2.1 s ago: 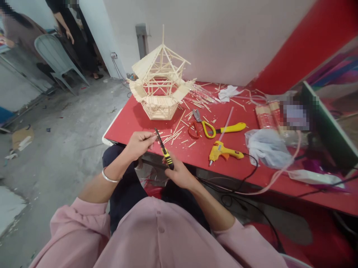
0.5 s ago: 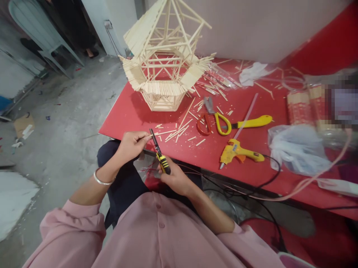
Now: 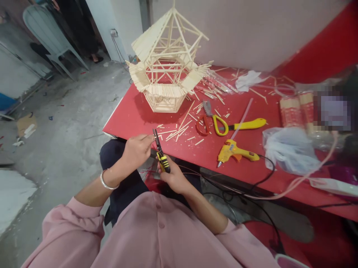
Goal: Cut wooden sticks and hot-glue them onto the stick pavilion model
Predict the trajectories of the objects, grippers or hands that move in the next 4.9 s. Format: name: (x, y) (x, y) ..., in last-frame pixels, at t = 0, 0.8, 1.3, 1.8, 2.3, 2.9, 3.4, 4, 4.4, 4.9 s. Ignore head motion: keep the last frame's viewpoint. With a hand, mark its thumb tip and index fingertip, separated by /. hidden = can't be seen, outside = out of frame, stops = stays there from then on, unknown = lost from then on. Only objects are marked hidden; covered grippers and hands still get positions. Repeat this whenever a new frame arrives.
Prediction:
black and yellow cutting pliers: (163, 154) (166, 155) (165, 155) (166, 149) (165, 150) (186, 140) (189, 137) stops
thin wooden stick: (153, 138) (155, 134) (153, 132) (150, 126) (158, 128) (160, 130) stops
left hand: (150, 140)/(154, 143) (157, 135)/(154, 140) (156, 132)/(154, 137) (149, 127)/(153, 128) (157, 128)/(158, 131) stops

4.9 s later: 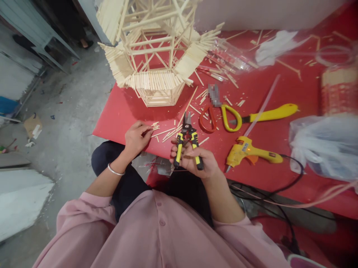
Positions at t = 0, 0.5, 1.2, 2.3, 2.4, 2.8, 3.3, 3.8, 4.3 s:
black and yellow cutting pliers: (187, 139) (187, 139) (174, 156) (162, 172) (161, 169) (166, 167) (161, 168) (164, 168) (167, 167)
short wooden stick: hidden hidden (149, 125) (130, 155) (130, 156) (137, 154) (142, 145) (147, 146) (148, 146)
left hand: (152, 130)/(153, 130) (152, 130)/(153, 130) (148, 127)/(146, 128) (140, 157)/(139, 166) (142, 159)/(139, 164) (142, 159)/(142, 160) (146, 151)/(141, 152) (150, 152)/(145, 153) (153, 148)/(151, 150)
right hand: (188, 154)/(174, 138) (188, 153)/(174, 138) (174, 178)/(167, 164) (169, 180)/(160, 162) (169, 179)/(160, 164) (171, 178)/(162, 163) (167, 183)/(158, 167) (166, 183)/(158, 166) (170, 183)/(163, 157)

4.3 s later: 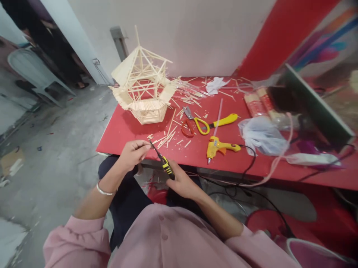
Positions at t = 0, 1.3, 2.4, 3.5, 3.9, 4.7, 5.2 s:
black and yellow cutting pliers: (164, 163) (161, 159) (177, 124) stops
yellow hot glue gun: (216, 145) (216, 145) (216, 145) (228, 118) (203, 110) (150, 57) (155, 59)
short wooden stick: (149, 146) (152, 135) (136, 125) (123, 121) (118, 124) (114, 92) (114, 91)
left hand: (153, 146)/(151, 150) (154, 135)/(153, 135) (142, 128)/(137, 128) (124, 120)/(122, 121) (118, 123)/(117, 124) (114, 94)/(112, 94) (116, 93)/(115, 95)
right hand: (169, 180)/(160, 159) (167, 177)/(156, 165) (182, 130)/(184, 118) (213, 130)/(212, 128) (190, 128)/(197, 122) (147, 80)/(162, 58) (151, 80)/(166, 62)

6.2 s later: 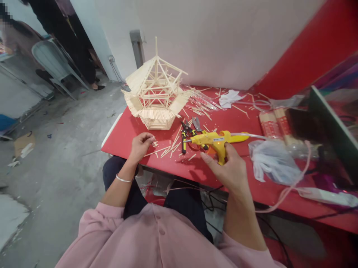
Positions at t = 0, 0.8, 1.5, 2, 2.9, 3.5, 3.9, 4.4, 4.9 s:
yellow hot glue gun: (214, 140) (160, 75) (157, 77) (156, 76) (158, 76) (158, 78) (159, 79) (160, 80) (162, 79)
short wooden stick: (153, 138) (130, 96) (131, 95) stops
left hand: (154, 137)/(154, 139) (129, 97)/(129, 96) (130, 97)/(131, 96) stops
right hand: (200, 153)/(214, 152) (162, 90)/(171, 75) (160, 90)/(166, 75) (161, 89)/(166, 73) (161, 90)/(170, 75) (159, 91)/(170, 77) (159, 92)/(171, 77) (159, 92)/(171, 77) (161, 92)/(173, 78)

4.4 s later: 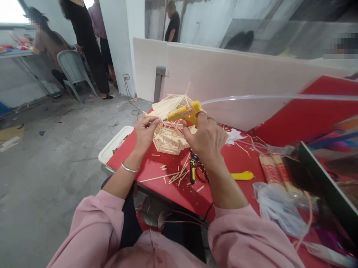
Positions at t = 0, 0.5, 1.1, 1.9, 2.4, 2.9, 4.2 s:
yellow hot glue gun: (188, 113) (190, 113) (191, 114) (194, 114) (194, 114) (217, 144) (223, 201)
short wooden stick: (160, 120) (160, 119) (161, 119) (162, 119) (162, 118) (156, 138) hidden
left hand: (158, 119)/(159, 119) (158, 119)/(160, 119) (160, 119)/(162, 120) (161, 119)/(164, 121) (159, 117)/(160, 121) (153, 138)/(153, 138) (164, 169)/(165, 168)
right hand: (186, 123)/(198, 113) (187, 123)/(199, 114) (188, 124)/(200, 115) (190, 124)/(201, 116) (190, 125)/(201, 117) (202, 153)/(218, 147) (230, 211)/(227, 202)

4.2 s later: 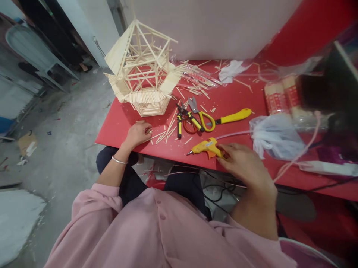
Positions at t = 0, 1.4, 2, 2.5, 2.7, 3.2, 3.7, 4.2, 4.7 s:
yellow hot glue gun: (208, 147) (193, 153) stops
bunch of short stick pieces: (150, 130) (138, 125) (123, 130) (134, 135) (133, 136) (143, 136) (135, 137) (134, 140) hidden
left hand: (149, 133)/(151, 132) (141, 123)/(141, 120) (122, 125)/(123, 122) (130, 128)/(132, 124) (131, 130)/(132, 126) (139, 128)/(146, 123) (135, 132)/(137, 126) (132, 129)/(134, 132) (100, 130)/(98, 133)
right hand: (218, 154)/(217, 147) (143, 122)/(142, 121) (150, 124)/(148, 125) (153, 143)/(153, 142) (153, 143)/(152, 142) (147, 127)/(148, 131) (151, 144)/(150, 144) (142, 138)/(143, 135) (162, 127)/(162, 137)

